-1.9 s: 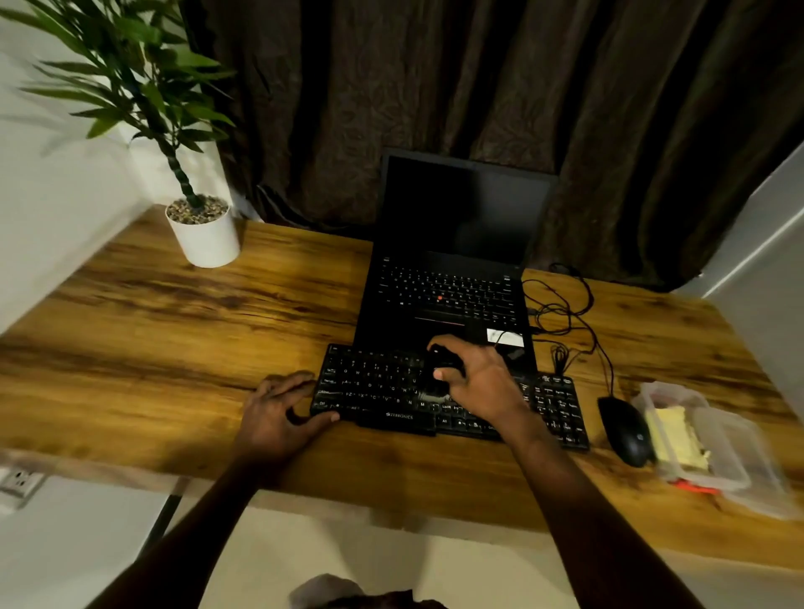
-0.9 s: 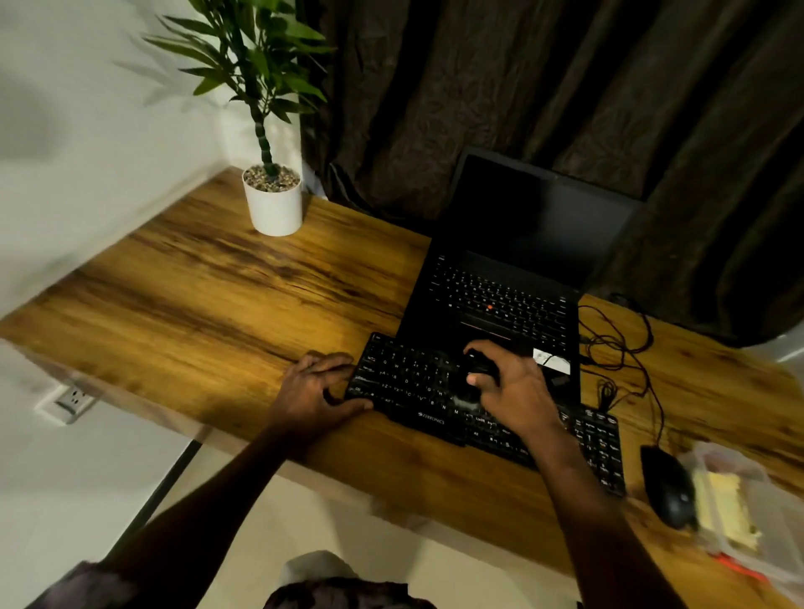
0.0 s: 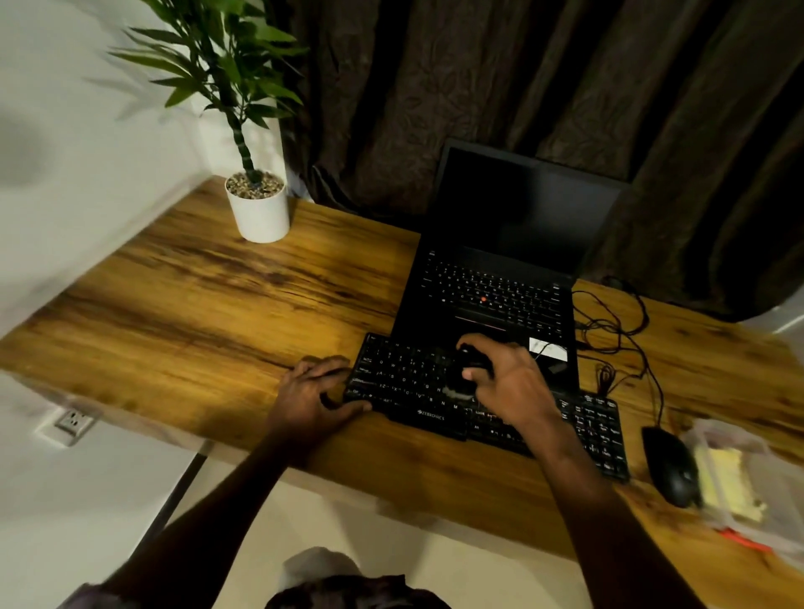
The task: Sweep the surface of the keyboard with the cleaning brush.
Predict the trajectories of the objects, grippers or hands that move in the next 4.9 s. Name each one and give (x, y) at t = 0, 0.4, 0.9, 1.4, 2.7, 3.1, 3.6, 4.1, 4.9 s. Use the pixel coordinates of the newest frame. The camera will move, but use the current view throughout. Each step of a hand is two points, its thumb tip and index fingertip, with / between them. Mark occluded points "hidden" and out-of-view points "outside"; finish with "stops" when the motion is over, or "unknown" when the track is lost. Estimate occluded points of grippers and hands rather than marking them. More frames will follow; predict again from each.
small black cleaning brush: (466, 372) (425, 363) (406, 357) (393, 355) (387, 349) (372, 349) (367, 359) (362, 359) (386, 359)
right hand: (463, 372)/(456, 339) (425, 363)/(413, 334) (407, 361)/(396, 331) (392, 358)/(386, 329) (394, 356)/(378, 324) (378, 356)/(360, 326) (372, 361)/(358, 334) (368, 364)/(352, 329) (386, 366)/(376, 331)

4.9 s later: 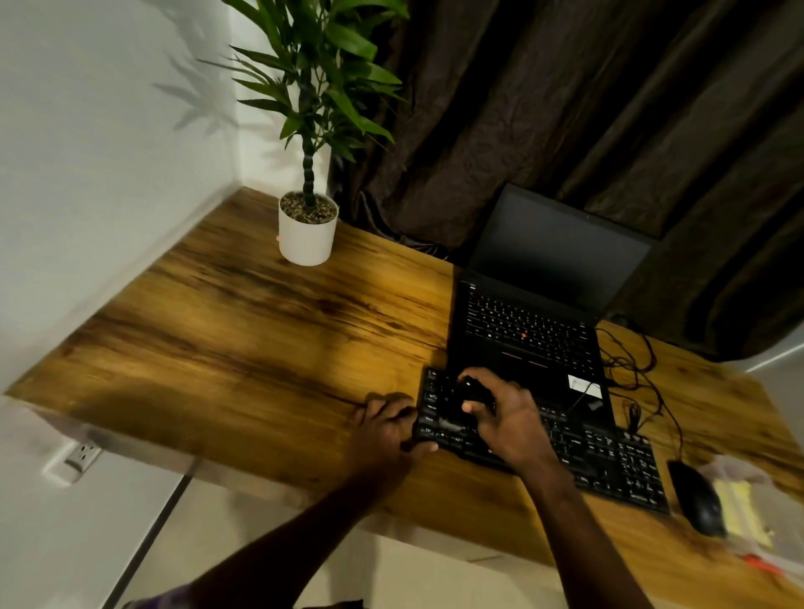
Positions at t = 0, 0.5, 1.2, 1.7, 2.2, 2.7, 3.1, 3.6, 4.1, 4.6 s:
small black cleaning brush: (467, 401) (493, 408) (491, 409) (508, 415) (536, 425) (550, 428) (580, 440) (589, 442) (577, 440) (588, 448)
right hand: (465, 407)/(458, 373) (494, 413)/(486, 383) (493, 413)/(485, 388) (510, 420)/(501, 393) (537, 432)/(532, 402) (553, 436)/(549, 403) (583, 447)/(578, 416) (592, 451)/(586, 417) (583, 449)/(577, 419) (594, 455)/(589, 421)

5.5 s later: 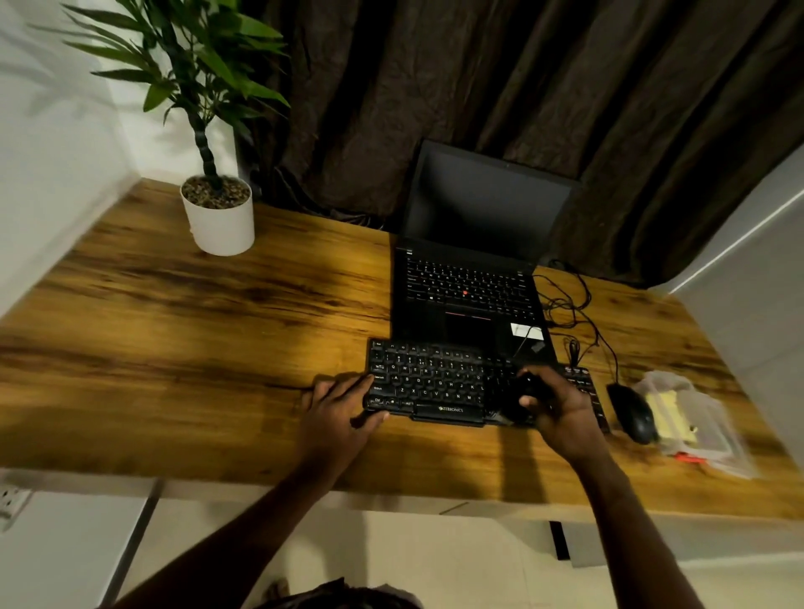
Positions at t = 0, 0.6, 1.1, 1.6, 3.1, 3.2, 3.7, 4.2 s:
small black cleaning brush: (523, 396) (502, 394) (475, 389) (445, 386) (415, 383) (393, 385) (388, 383) (404, 375)
right hand: (526, 404)/(524, 374) (508, 401)/(501, 369) (481, 395)/(475, 366) (450, 394)/(439, 363) (420, 390)/(408, 357) (397, 387)/(386, 356) (397, 386)/(384, 355) (410, 379)/(400, 349)

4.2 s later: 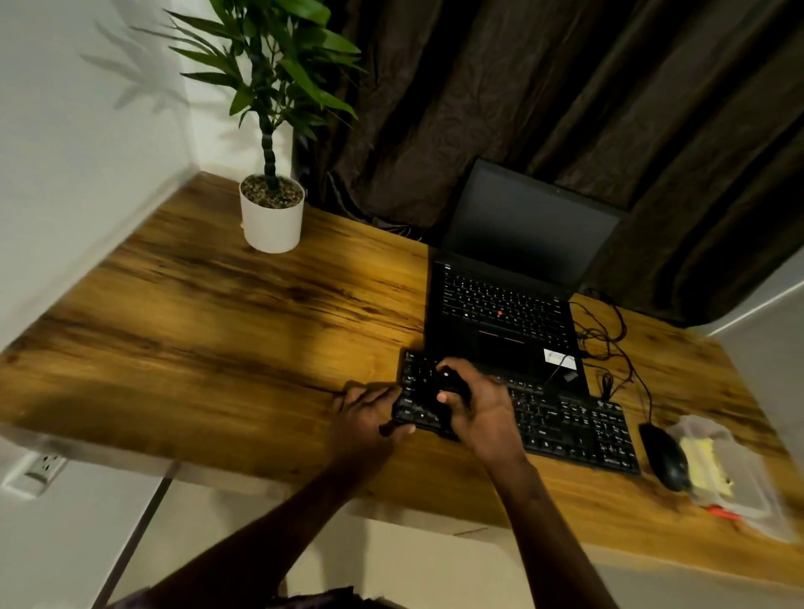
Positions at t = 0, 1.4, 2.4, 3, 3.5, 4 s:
small black cleaning brush: (440, 392) (534, 397) (583, 397) (606, 391) (617, 391) (610, 391)
left hand: (413, 427)/(399, 391) (480, 453)/(465, 409) (522, 455)/(500, 419) (517, 454)/(502, 418) stops
right hand: (444, 396)/(438, 365) (538, 399)/(532, 370) (586, 398)/(582, 372) (610, 392)/(608, 365) (621, 393)/(615, 369) (608, 396)/(605, 367)

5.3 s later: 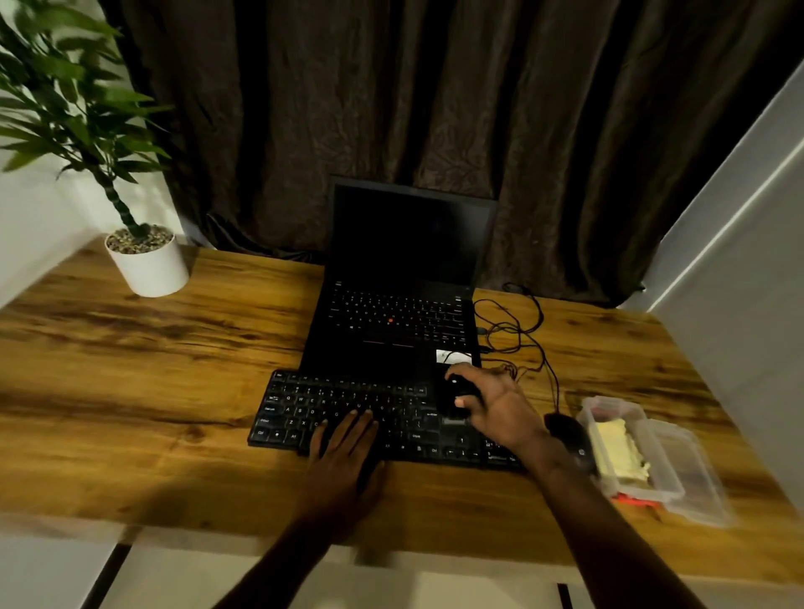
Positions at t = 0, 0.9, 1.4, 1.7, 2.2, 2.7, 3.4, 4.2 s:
small black cleaning brush: (457, 397) (482, 410) (485, 422) (472, 429) (469, 430) (480, 385) (517, 381) (518, 387)
right hand: (464, 399)/(448, 370) (480, 417)/(471, 385) (485, 425)/(475, 394) (472, 431)/(462, 399) (474, 430)/(459, 402) (485, 389)/(473, 361) (524, 386)/(511, 355) (521, 394)/(509, 363)

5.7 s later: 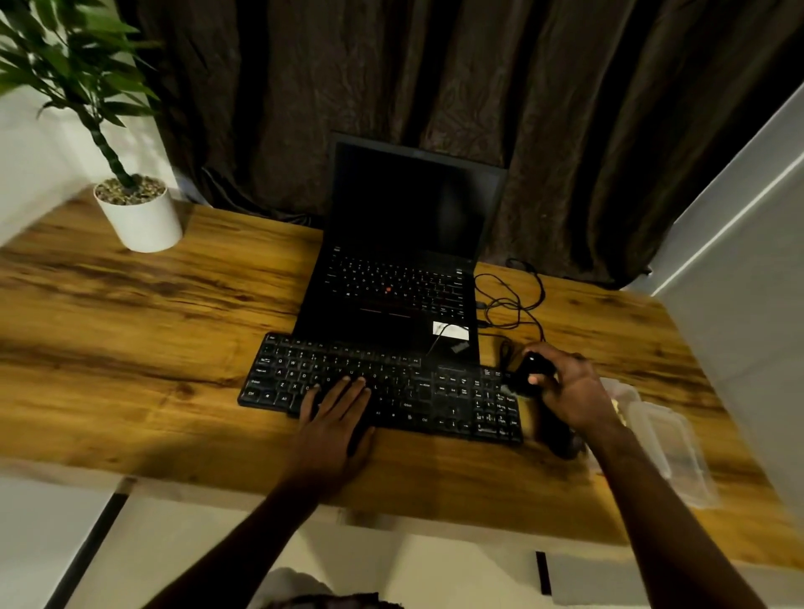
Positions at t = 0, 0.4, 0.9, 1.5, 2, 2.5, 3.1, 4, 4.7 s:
small black cleaning brush: (529, 374) (513, 375) (503, 375) (506, 374) (500, 374) (484, 373) (492, 377) (520, 388) (485, 391)
right hand: (531, 381)/(521, 347) (520, 380)/(505, 349) (507, 379)/(495, 351) (508, 379)/(497, 348) (505, 377)/(496, 347) (490, 376)/(479, 346) (495, 384)/(483, 351) (524, 395)/(515, 363) (488, 392)/(476, 367)

